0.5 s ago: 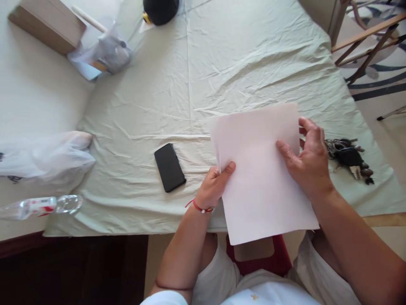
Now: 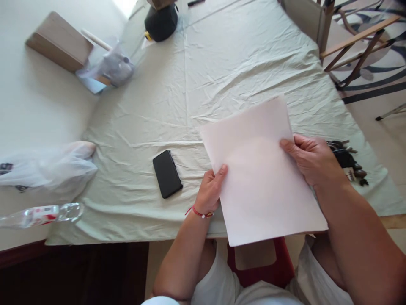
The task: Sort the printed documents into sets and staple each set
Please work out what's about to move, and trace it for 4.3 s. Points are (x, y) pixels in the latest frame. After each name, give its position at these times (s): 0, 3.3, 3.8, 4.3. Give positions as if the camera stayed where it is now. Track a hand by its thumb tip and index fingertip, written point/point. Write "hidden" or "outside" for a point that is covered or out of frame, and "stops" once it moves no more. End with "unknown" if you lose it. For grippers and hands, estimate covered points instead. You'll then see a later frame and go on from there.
stack of white printed sheets: (261, 174) hidden (211, 190) (233, 166)

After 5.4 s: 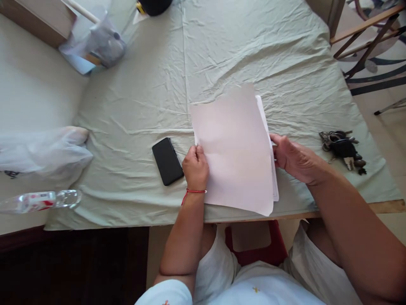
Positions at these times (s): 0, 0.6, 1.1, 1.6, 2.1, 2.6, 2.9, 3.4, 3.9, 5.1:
stack of white printed sheets: (235, 152) (236, 154) (237, 153) (240, 153) (242, 150) (244, 150) (245, 149) (247, 148) (247, 149) (251, 148)
left hand: (198, 146)/(199, 158) (200, 147)/(202, 159) (203, 146)/(203, 158) (204, 146)/(207, 156) (208, 145)/(208, 157) (208, 145)/(208, 158) (209, 144)/(208, 158) (209, 145)/(212, 156) (215, 146)/(217, 148) (225, 152)/(218, 145)
right hand: (276, 139)/(256, 138) (262, 149)/(270, 149) (264, 148)/(273, 155) (269, 145)/(276, 153) (270, 140)/(278, 148) (273, 136)/(278, 144) (275, 135)/(280, 144) (276, 134)/(282, 144) (275, 134)/(281, 142) (271, 137)/(272, 130)

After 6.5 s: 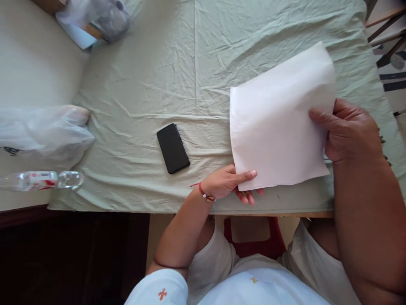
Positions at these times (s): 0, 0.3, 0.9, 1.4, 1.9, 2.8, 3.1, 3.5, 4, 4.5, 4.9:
stack of white printed sheets: (281, 125) (284, 119) (278, 129) (282, 141) (273, 162) (285, 191) (285, 190) (285, 191) (285, 191) (285, 189) (284, 196)
left hand: (262, 172)/(261, 185) (265, 172)/(256, 182) (264, 182)/(248, 187) (253, 165)/(244, 179) (229, 146)/(225, 155) (235, 149)/(238, 144) (237, 152)/(241, 145) (237, 155)/(239, 151) (239, 158)/(238, 157) (235, 155)/(236, 159) (235, 155)/(235, 156)
right hand: (308, 113)/(312, 102) (315, 109)/(317, 97) (307, 110)/(308, 108) (304, 123)/(304, 118) (290, 146)/(285, 145) (293, 141)/(288, 139) (293, 139)/(288, 137) (292, 140)/(289, 138) (292, 142)/(292, 144) (290, 140)/(287, 122) (289, 139)/(287, 134)

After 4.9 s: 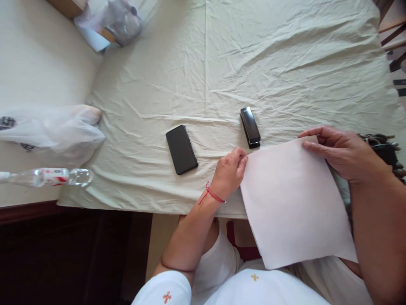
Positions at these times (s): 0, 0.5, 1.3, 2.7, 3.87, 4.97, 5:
stack of white printed sheets: (296, 202) (297, 198) (292, 203) (286, 204) (298, 196) (299, 199) (300, 199)
left hand: (244, 158)/(245, 159) (250, 156)/(243, 168) (248, 158)/(246, 162) (258, 158)/(255, 165) (254, 152)/(245, 162) (245, 152)/(243, 161) (244, 151)/(243, 160)
right hand: (301, 144)/(299, 139) (304, 142)/(302, 137) (296, 142)/(291, 128) (296, 149)/(288, 152) (305, 150)/(304, 154) unknown

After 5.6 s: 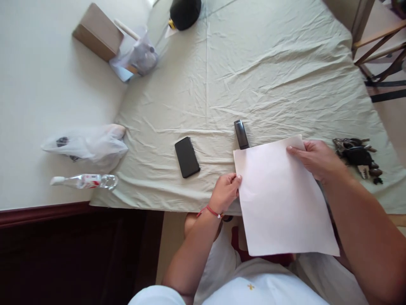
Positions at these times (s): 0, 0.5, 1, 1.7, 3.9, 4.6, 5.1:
stack of white printed sheets: (283, 198) (283, 203) (282, 204) (285, 200) (280, 180) (264, 153) (262, 142)
left hand: (243, 175)/(241, 185) (244, 196)/(241, 200) (243, 193)/(242, 202) (248, 194)/(243, 202) (223, 151)/(230, 154) (236, 144)/(236, 157) (235, 146)/(238, 152)
right hand: (285, 151)/(284, 156) (290, 152)/(289, 154) (290, 155)/(291, 157) (292, 152)/(290, 154) (298, 138)/(297, 133) (282, 128)/(281, 126) (284, 127)/(288, 125)

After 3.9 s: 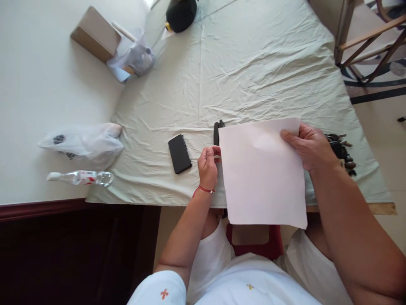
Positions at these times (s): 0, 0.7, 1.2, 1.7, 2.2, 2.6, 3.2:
stack of white printed sheets: (263, 173) (250, 148) (248, 137) (245, 140) (243, 140) stops
left hand: (210, 146)/(219, 150) (224, 140)/(225, 152) (222, 141)/(227, 148) (220, 138)/(226, 146) (219, 136)/(222, 148) (217, 138)/(218, 151) (219, 138)/(220, 151)
right hand: (278, 132)/(279, 129) (266, 124)/(266, 123) (268, 123)/(271, 122) (263, 122)/(269, 123) (265, 128)/(270, 129) (267, 125)/(268, 127) (267, 127)/(266, 130)

